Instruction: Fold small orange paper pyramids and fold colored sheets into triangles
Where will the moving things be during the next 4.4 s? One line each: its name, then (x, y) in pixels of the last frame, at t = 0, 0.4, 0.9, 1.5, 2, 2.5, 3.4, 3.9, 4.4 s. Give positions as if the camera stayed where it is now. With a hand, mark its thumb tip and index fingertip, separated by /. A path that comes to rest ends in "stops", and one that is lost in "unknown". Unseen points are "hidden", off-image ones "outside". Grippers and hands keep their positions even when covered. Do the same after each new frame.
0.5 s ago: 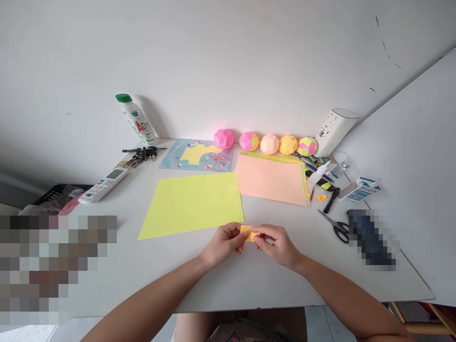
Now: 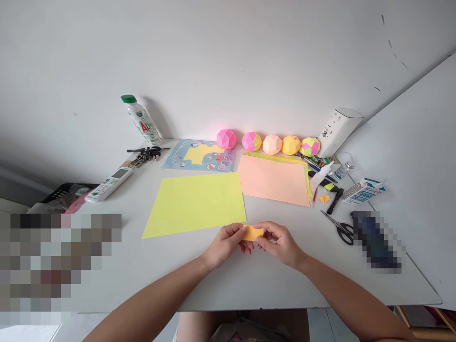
small folded orange paper: (253, 233) (253, 233) (253, 232) (253, 232) (253, 229) (250, 235) (253, 234) (253, 238) (251, 244)
left hand: (250, 227)/(250, 240) (252, 232)/(250, 240) (251, 231)/(251, 224) (249, 229)/(251, 225) (245, 223)/(252, 233) (247, 234)/(255, 229) (243, 221)/(254, 224) (250, 235)/(252, 228) (250, 238)/(252, 225)
right hand: (258, 239)/(253, 229) (258, 238)/(253, 230) (261, 236)/(253, 228) (260, 236)/(254, 226) (260, 238)/(252, 227) (260, 241)/(251, 227) (260, 236)/(260, 245) (260, 235)/(256, 233) (260, 239)/(256, 234)

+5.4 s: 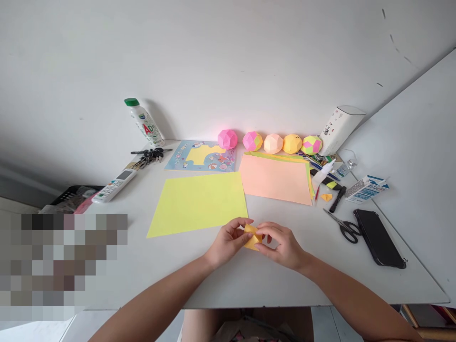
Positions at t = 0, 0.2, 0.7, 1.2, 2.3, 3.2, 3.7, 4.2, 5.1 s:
small folded orange paper: (254, 237) (251, 236) (252, 241) (252, 238) (257, 242) (258, 248) (254, 231) stops
left hand: (254, 232)/(253, 224) (252, 230)/(253, 226) (253, 231)/(253, 227) (251, 228)/(251, 225) (256, 238)/(262, 239) (259, 238)/(255, 246) (257, 235)/(254, 239) (257, 236)/(251, 216) (253, 238)/(262, 227)
right hand: (258, 244)/(255, 237) (259, 239)/(258, 242) (260, 240)/(254, 238) (259, 240)/(255, 238) (261, 237)/(258, 236) (260, 237)/(255, 235) (262, 235)/(258, 229) (258, 243)/(254, 234) (266, 238)/(259, 242)

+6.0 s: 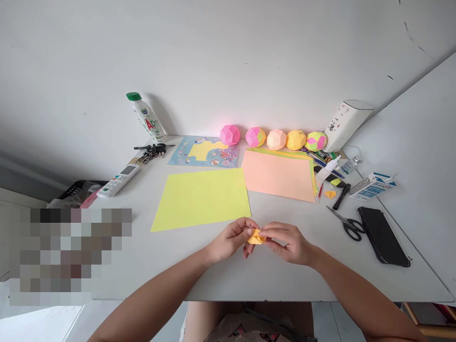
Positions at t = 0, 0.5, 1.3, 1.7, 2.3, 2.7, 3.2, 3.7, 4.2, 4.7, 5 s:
small folded orange paper: (256, 237) (257, 246) (257, 239) (255, 235) (256, 235) (258, 231) (258, 233) (257, 230) (260, 235) (259, 235) (259, 238)
left hand: (254, 229)/(257, 233) (256, 238)/(259, 243) (257, 239)/(262, 237) (256, 232)/(258, 227) (258, 233)/(260, 225) (257, 234)/(262, 227) (260, 236)/(260, 228) (259, 233)/(258, 229) (260, 235)/(259, 236) (261, 236)/(254, 240) (260, 232)/(256, 240)
right hand: (267, 242)/(258, 238) (267, 253)/(259, 250) (268, 238)/(267, 245) (265, 240)/(262, 243) (264, 244)/(257, 249) (265, 235)/(260, 238) (260, 235)/(265, 241) (262, 235)/(259, 232) (264, 232)/(261, 240) (262, 236)/(262, 244) (264, 236)/(259, 242)

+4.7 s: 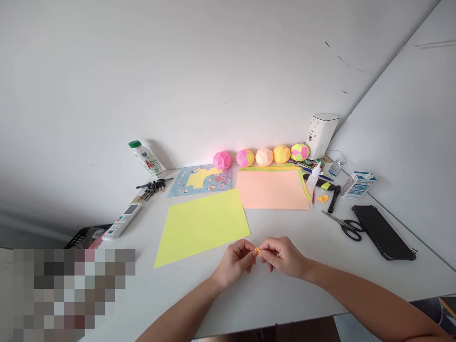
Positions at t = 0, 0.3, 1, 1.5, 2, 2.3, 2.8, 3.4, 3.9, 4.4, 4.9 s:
left hand: (258, 251)/(254, 256) (256, 246)/(255, 256) (257, 249)/(259, 248) (257, 248)/(262, 251) (257, 247)/(264, 252) (256, 247)/(264, 251) (252, 243)/(260, 243) (251, 241)/(259, 246) (250, 240)/(257, 250) (254, 245)/(257, 247) (254, 245)/(258, 247)
right hand: (260, 251)/(262, 260) (262, 250)/(259, 258) (263, 245)/(260, 248) (265, 245)/(260, 250) (263, 247)/(257, 247) (263, 247)/(256, 244) (263, 249)/(257, 252) (262, 251)/(260, 255) (263, 252)/(263, 259) (260, 257)/(257, 250) (262, 255)/(261, 253)

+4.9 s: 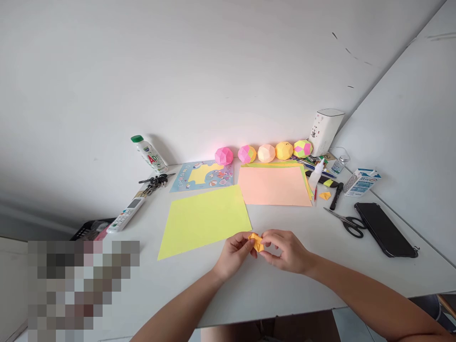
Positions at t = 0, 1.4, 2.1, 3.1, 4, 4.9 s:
left hand: (256, 240)/(259, 242) (256, 238)/(259, 237) (255, 237)/(258, 241) (261, 250)/(261, 232) (262, 244)/(259, 252) (261, 245)/(256, 252)

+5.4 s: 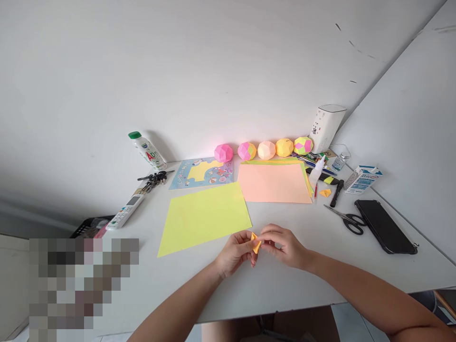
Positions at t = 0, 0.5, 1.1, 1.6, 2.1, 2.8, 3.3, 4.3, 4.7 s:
left hand: (260, 240)/(256, 245) (259, 238)/(253, 240) (260, 241)/(259, 243) (265, 246)/(261, 248) (263, 242)/(259, 249) (261, 246)/(258, 249) (263, 249)/(262, 242) (261, 246)/(255, 253) (260, 247)/(255, 254)
right hand: (263, 245)/(256, 243) (266, 243)/(255, 244) (262, 239)/(267, 249) (261, 239)/(265, 246) (261, 239)/(263, 245) (261, 238)/(267, 248) (261, 238)/(267, 250) (259, 253)/(271, 255) (259, 252)/(271, 258)

